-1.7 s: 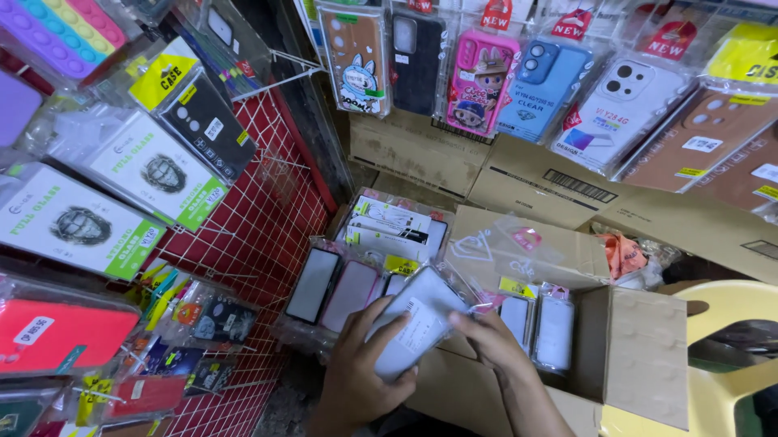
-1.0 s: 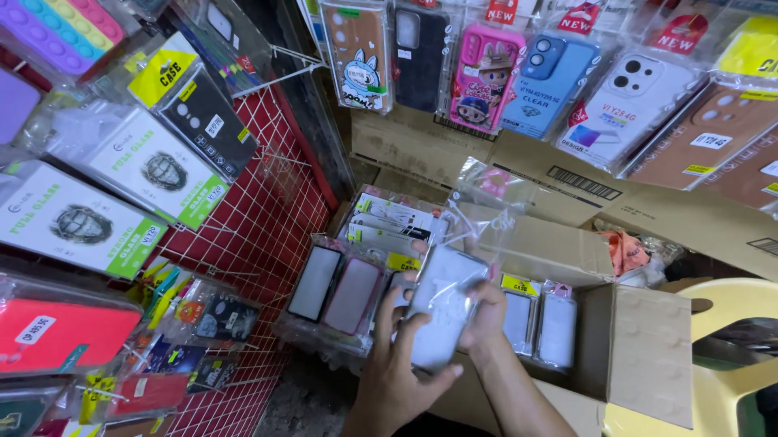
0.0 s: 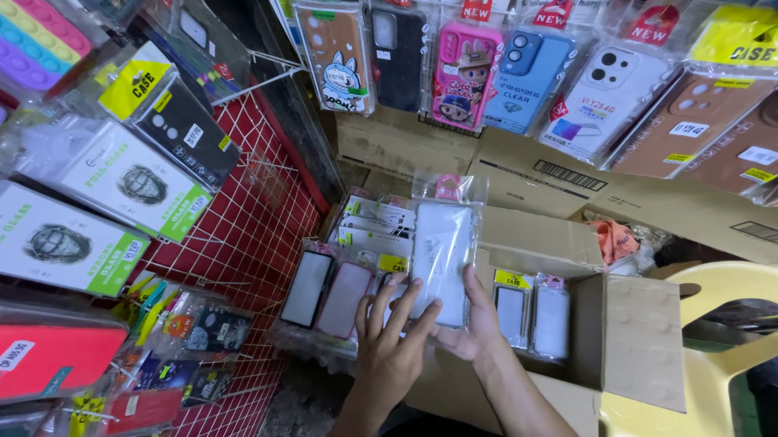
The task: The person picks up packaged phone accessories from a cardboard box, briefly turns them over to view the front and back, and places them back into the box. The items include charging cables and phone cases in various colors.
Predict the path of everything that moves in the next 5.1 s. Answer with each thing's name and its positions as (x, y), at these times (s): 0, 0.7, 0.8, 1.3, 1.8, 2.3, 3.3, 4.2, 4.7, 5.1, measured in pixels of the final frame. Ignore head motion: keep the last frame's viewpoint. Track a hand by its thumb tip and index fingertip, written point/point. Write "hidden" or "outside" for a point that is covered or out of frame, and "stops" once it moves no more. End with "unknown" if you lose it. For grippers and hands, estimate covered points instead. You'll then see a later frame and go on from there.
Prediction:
clear phone case with white insert: (440, 263) (442, 270) (442, 273) (447, 278) (432, 282) (434, 282) (458, 297) (517, 324) (517, 312) (527, 323)
clear plastic sleeve with pink tag: (445, 251) (440, 261) (441, 264) (446, 265) (431, 272) (433, 272) (458, 285) (518, 317) (518, 306) (527, 317)
left hand: (421, 327)/(438, 301) (438, 352)/(445, 315) (439, 344)/(443, 317) (446, 328)/(416, 286) (426, 327)/(417, 316) (432, 331)/(423, 321) (453, 334)/(448, 319) (512, 321)/(510, 321) (512, 316)/(507, 296) (540, 326)/(541, 317)
right hand: (472, 267)/(424, 267) (473, 257)/(421, 260) (472, 261)/(420, 264) (480, 275)/(448, 274) (448, 335)/(456, 278) (441, 333)/(453, 276) (472, 330)/(476, 298) (634, 395)/(640, 386) (617, 380)/(620, 369) (587, 340)/(588, 330)

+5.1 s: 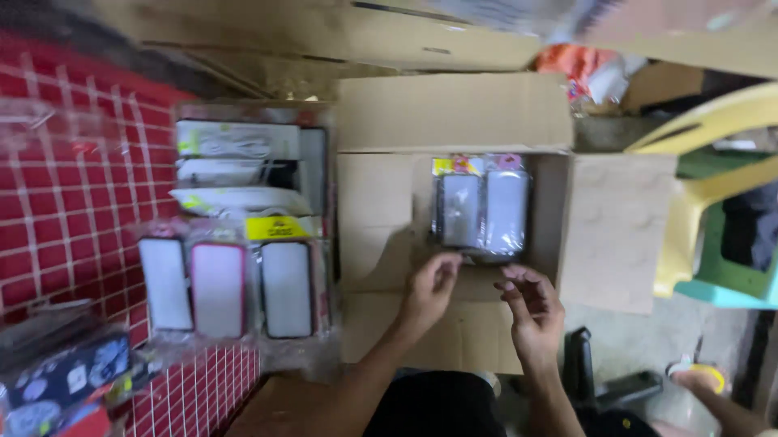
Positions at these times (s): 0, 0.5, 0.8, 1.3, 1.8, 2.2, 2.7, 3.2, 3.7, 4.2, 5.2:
pink-edged phone case: (219, 289) (219, 289) (219, 289) (219, 289) (229, 302) (226, 320) (207, 339) (166, 396) (179, 398) outside (185, 433)
clear plastic sleeve: (219, 282) (219, 282) (219, 282) (219, 282) (228, 293) (221, 305) (204, 319) (253, 294) (267, 274) (300, 221) (292, 241)
left hand: (457, 272)/(459, 258) (257, 374)/(253, 358) (173, 382)/(144, 372) (209, 347)/(174, 340) (211, 347)/(183, 333) (179, 411)/(166, 379) outside outside outside outside outside
right hand: (511, 286)/(513, 271) (339, 322)/(335, 312) (304, 341)/(299, 334) (303, 350)/(298, 341) (296, 348)/(293, 337) (242, 330)/(227, 314) (246, 343)/(204, 358) (242, 354)/(228, 348) (264, 334)/(249, 342) (309, 278)/(272, 264) (275, 345)/(244, 345)

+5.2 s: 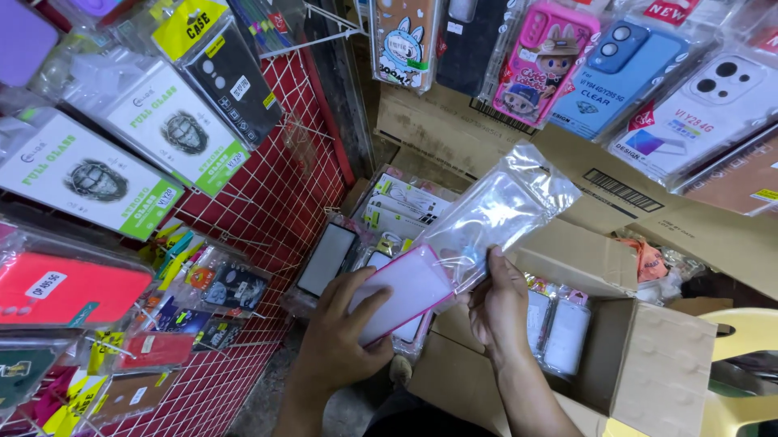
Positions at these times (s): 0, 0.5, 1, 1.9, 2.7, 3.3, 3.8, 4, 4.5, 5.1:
pink-edged phone case: (397, 295) (408, 280) (428, 300) (448, 282) (449, 267) (449, 246) (453, 232) (452, 236) (439, 252) (435, 259)
clear plastic sleeve: (496, 217) (500, 216) (543, 231) (470, 218) (460, 231) (455, 231) (461, 224) (456, 228) (439, 250) (435, 249)
left hand: (385, 336)/(387, 290) (407, 326)/(400, 280) (425, 349)/(420, 299) (428, 340)/(420, 302) (436, 323)/(423, 275) (432, 303)/(421, 262) (425, 289)/(420, 260) (424, 301)/(417, 262) (427, 326)/(431, 300) (422, 304)/(418, 301)
right hand: (499, 248)/(470, 248) (474, 262)/(442, 270) (481, 300)/(479, 208) (496, 223)/(434, 221) (482, 233)/(436, 221) (469, 241)/(430, 232) (464, 247)/(421, 247) (464, 250)/(424, 249) (455, 254)/(430, 250) (450, 313)/(462, 289)

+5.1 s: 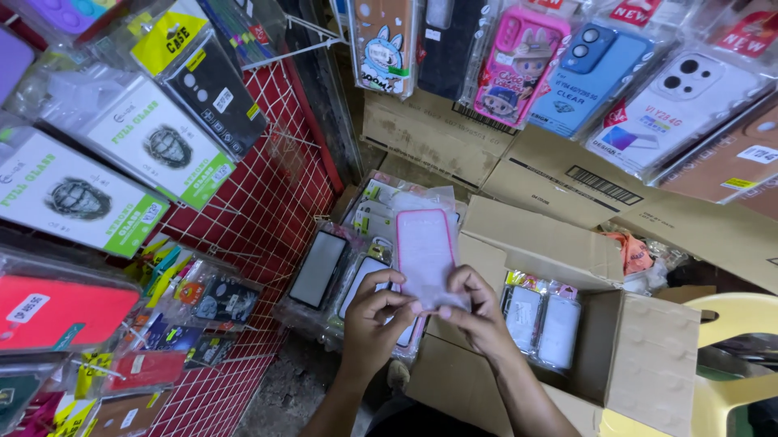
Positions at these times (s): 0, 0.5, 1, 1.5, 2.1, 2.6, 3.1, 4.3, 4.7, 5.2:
pink-edged phone case: (425, 260) (430, 259) (433, 267) (430, 270) (446, 282) (531, 319) (522, 322) (561, 312) (568, 325) (568, 325)
clear plastic sleeve: (425, 250) (429, 247) (435, 255) (431, 257) (447, 269) (534, 310) (523, 317) (561, 304) (569, 318) (569, 318)
left hand: (415, 304)/(411, 302) (413, 301)/(380, 253) (419, 315)/(406, 270) (418, 316)/(404, 273) (432, 310)/(422, 285) (515, 315)/(513, 304) (510, 312)/(510, 311) (554, 305)/(547, 290) (539, 311)/(541, 299) (437, 333)/(441, 321)
right hand: (443, 312)/(453, 288) (444, 312)/(473, 244) (434, 304)/(439, 267) (449, 277)/(440, 269) (453, 316)/(458, 280) (536, 339)/(551, 320) (605, 347)/(617, 335) (600, 339)/(604, 328) (590, 337)/(594, 325) (478, 318)/(473, 306)

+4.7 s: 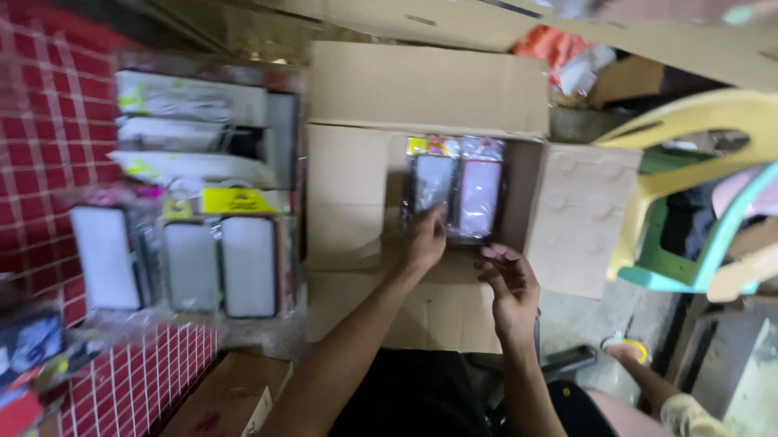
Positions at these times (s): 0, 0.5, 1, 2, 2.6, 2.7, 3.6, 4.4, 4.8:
black-edged phone case: (249, 266) (249, 266) (249, 266) (280, 309) (240, 340) (268, 297) (251, 311) outside outside
plastic sleeve with yellow CASE header: (248, 256) (248, 256) (248, 256) (276, 300) (234, 322) (264, 281) (253, 285) (315, 221) (303, 220)
left hand: (439, 222)/(442, 206) (283, 354)/(287, 332) (221, 355)/(196, 334) (261, 379)/(233, 348) outside outside outside outside outside
right hand: (489, 266)/(495, 248) (349, 288)/(342, 271) (291, 300)/(294, 291) (296, 331)/(285, 314) (271, 356)/(239, 331) (262, 354)/(237, 323) (295, 342)/(259, 327) (325, 267)/(294, 259) (310, 285)/(265, 277)

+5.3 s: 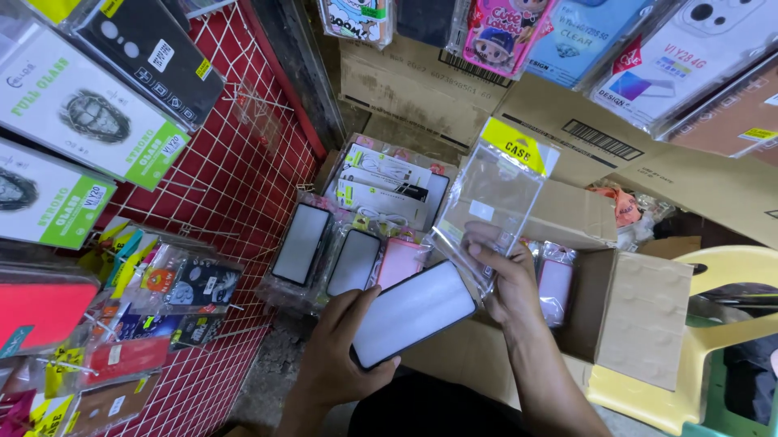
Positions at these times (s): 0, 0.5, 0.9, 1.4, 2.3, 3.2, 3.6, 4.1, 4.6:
black-edged phone case: (411, 314) (411, 313) (414, 311) (416, 304) (407, 285) (418, 285) (425, 278) (457, 287) (481, 285)
plastic sleeve with yellow CASE header: (496, 204) (515, 197) (516, 208) (508, 194) (474, 222) (489, 208) (468, 233) (512, 238) (504, 235)
left hand: (391, 361)/(376, 287) (389, 362)/(373, 290) (390, 357)/(373, 287) (394, 347)/(375, 281) (396, 333)/(365, 273) (403, 329)/(373, 274) (415, 328)/(376, 266) (450, 338)/(385, 270) (434, 345)/(430, 297)
right hand: (476, 248)/(473, 230) (482, 248)/(485, 252) (480, 248)/(487, 257) (473, 258)/(468, 256) (475, 265)/(459, 276) (475, 270)/(468, 274) (449, 296)/(445, 306) (504, 295)/(511, 189) (527, 270)/(505, 181)

